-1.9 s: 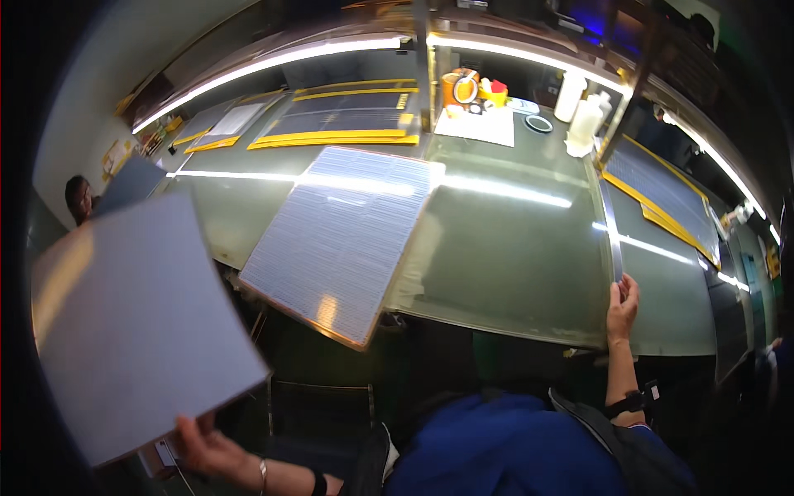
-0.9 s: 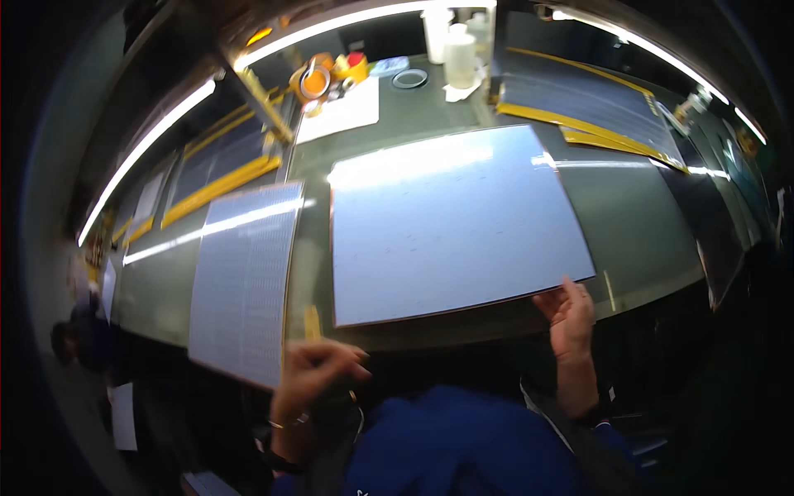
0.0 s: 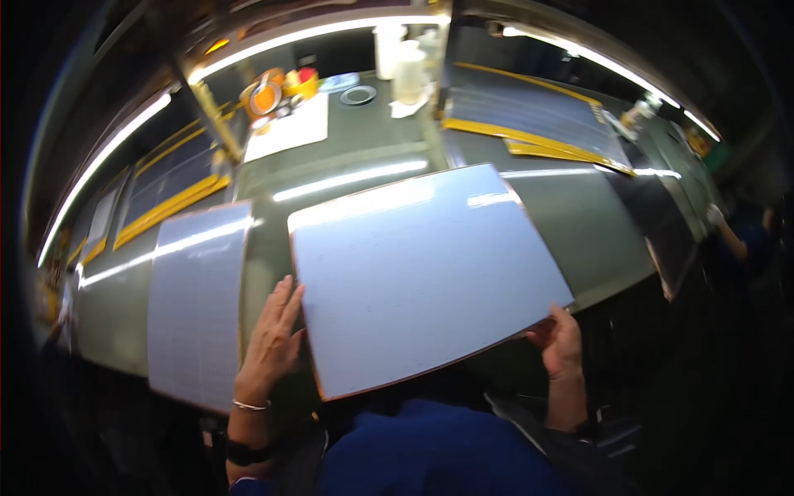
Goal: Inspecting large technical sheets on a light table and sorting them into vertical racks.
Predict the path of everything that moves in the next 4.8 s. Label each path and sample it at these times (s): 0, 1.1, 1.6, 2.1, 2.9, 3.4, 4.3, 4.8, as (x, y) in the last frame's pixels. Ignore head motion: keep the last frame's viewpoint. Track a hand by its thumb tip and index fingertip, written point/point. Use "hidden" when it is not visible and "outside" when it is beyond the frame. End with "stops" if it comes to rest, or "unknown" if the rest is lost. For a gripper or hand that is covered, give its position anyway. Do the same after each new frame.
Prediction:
pale blue copper-edged panel: (422, 273) (398, 239) stops
transparent patterned film sheet: (198, 304) (198, 304) (198, 304) (203, 309) (194, 305) (80, 191) (410, 281) (395, 241)
left hand: (301, 330)/(302, 285) (257, 272)/(256, 278) (274, 411)/(242, 389) (272, 411)/(251, 392) (198, 402)/(200, 401) (236, 326)/(219, 310) (268, 368)/(269, 359) (306, 318)/(297, 280)
right hand: (557, 302)/(546, 303) (440, 302)/(441, 267) (298, 298)/(278, 271) (254, 319)/(239, 301) (250, 324)/(241, 315) (75, 178)/(59, 183) (551, 318)/(551, 317) (528, 245)/(527, 238)

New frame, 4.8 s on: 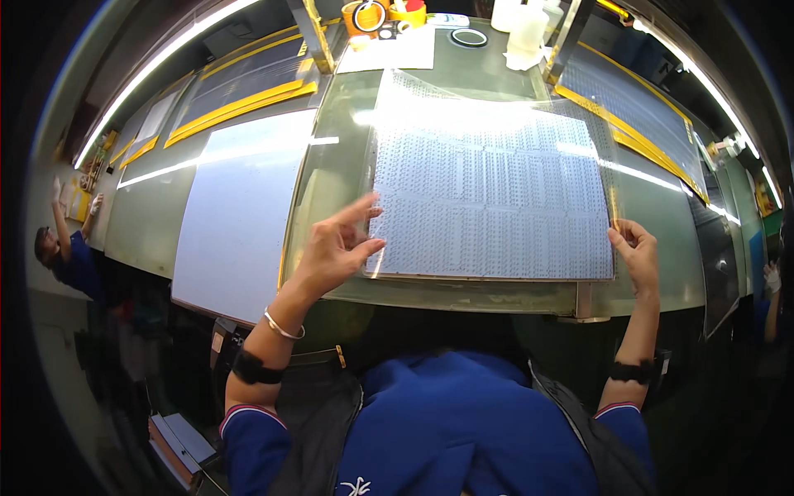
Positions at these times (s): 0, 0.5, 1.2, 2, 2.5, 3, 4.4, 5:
transparent patterned film sheet: (490, 186) (487, 183) (490, 186) (493, 190) (491, 189) (495, 191) (514, 185) (514, 185)
left hand: (376, 244)/(376, 200) (369, 262)/(387, 225) unknown
right hand: (611, 232)/(610, 225) (608, 224)/(610, 216) (610, 226)/(611, 219) (589, 154)/(592, 135) (577, 135)/(574, 124) (572, 137)/(574, 127) (588, 283)/(611, 235) (520, 165)/(525, 135)

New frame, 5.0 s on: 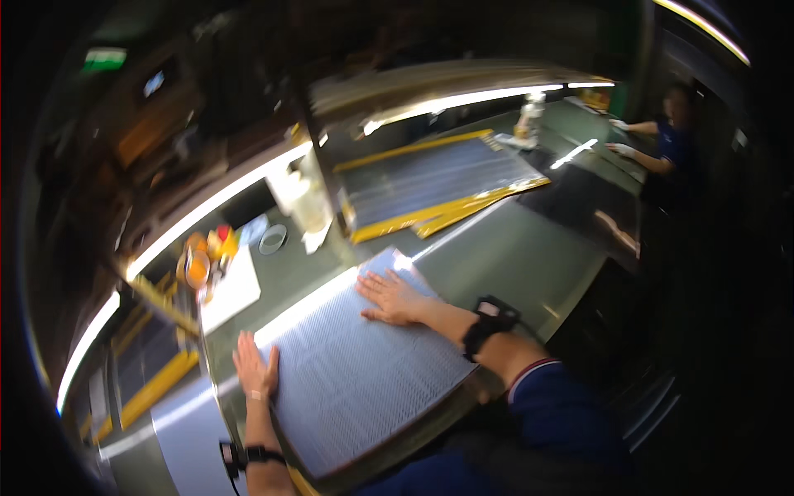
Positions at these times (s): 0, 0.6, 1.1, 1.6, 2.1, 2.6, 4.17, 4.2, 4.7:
pale blue copper-edged panel: (357, 360) (357, 360) (357, 360) (357, 360) (357, 360) (357, 360) (365, 385) (369, 383) (349, 376)
left hand: (274, 350)/(247, 335) (247, 393)/(224, 382) (313, 459)/(286, 443) (266, 453)/(267, 443) (269, 447)/(273, 452) (276, 447)/(278, 449) (279, 416)/(281, 417) (288, 417)/(290, 413) outside
right hand: (365, 326)/(355, 298) (444, 334)/(443, 302) (457, 350)/(451, 319) (450, 350)/(447, 325) unknown

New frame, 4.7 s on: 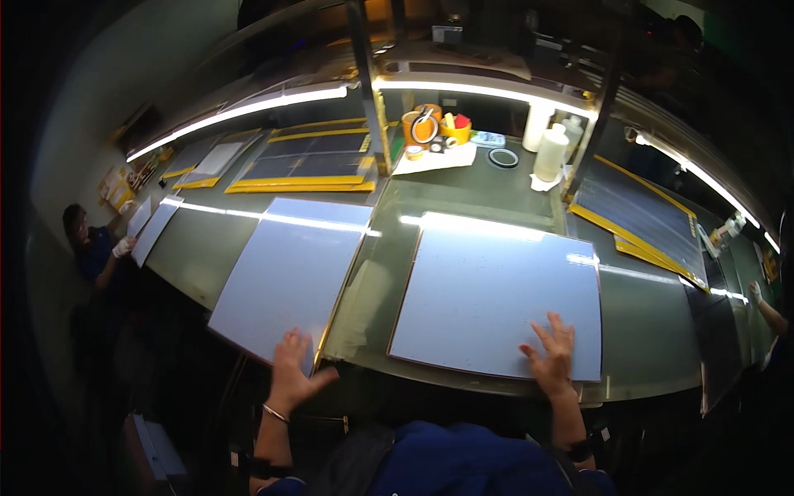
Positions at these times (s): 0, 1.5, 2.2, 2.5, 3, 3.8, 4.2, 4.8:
pale blue copper-edged panel: (499, 298) (401, 333) stops
pale blue copper-edged panel: (294, 275) (266, 314) (249, 350) (233, 391) (218, 482) (267, 465) (274, 460) (276, 458)
transparent patterned film sheet: hidden (273, 309) (251, 336) (255, 328) (282, 281) (294, 285) stops
left hand: (331, 374)/(300, 329) (324, 388)/(332, 372) (267, 387)/(265, 374) (244, 430)/(241, 419) outside (284, 477)/(272, 473) (288, 473)/(279, 467) (282, 464)/(273, 464)
right hand: (524, 348)/(534, 328) (345, 396)/(339, 362) (305, 381)/(310, 386) (288, 270)/(296, 279) (347, 216)/(353, 227) (358, 224)/(363, 232) stops

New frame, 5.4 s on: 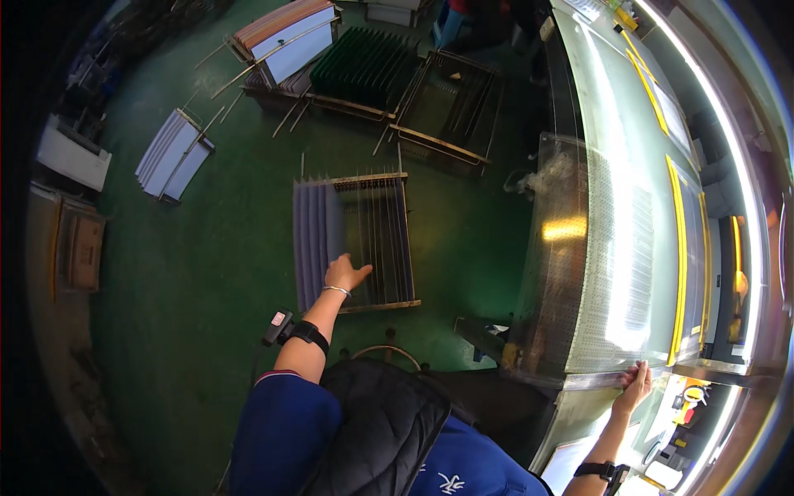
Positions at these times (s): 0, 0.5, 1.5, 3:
transparent patterned film sheet: (586, 263) (591, 266) outside (570, 492)
left hand: (370, 268)/(346, 256) (481, 358)/(505, 320) (631, 473)/(629, 464) (568, 426)/(576, 427)
right hand: (647, 362)/(638, 362) (640, 368)/(629, 369) outside outside

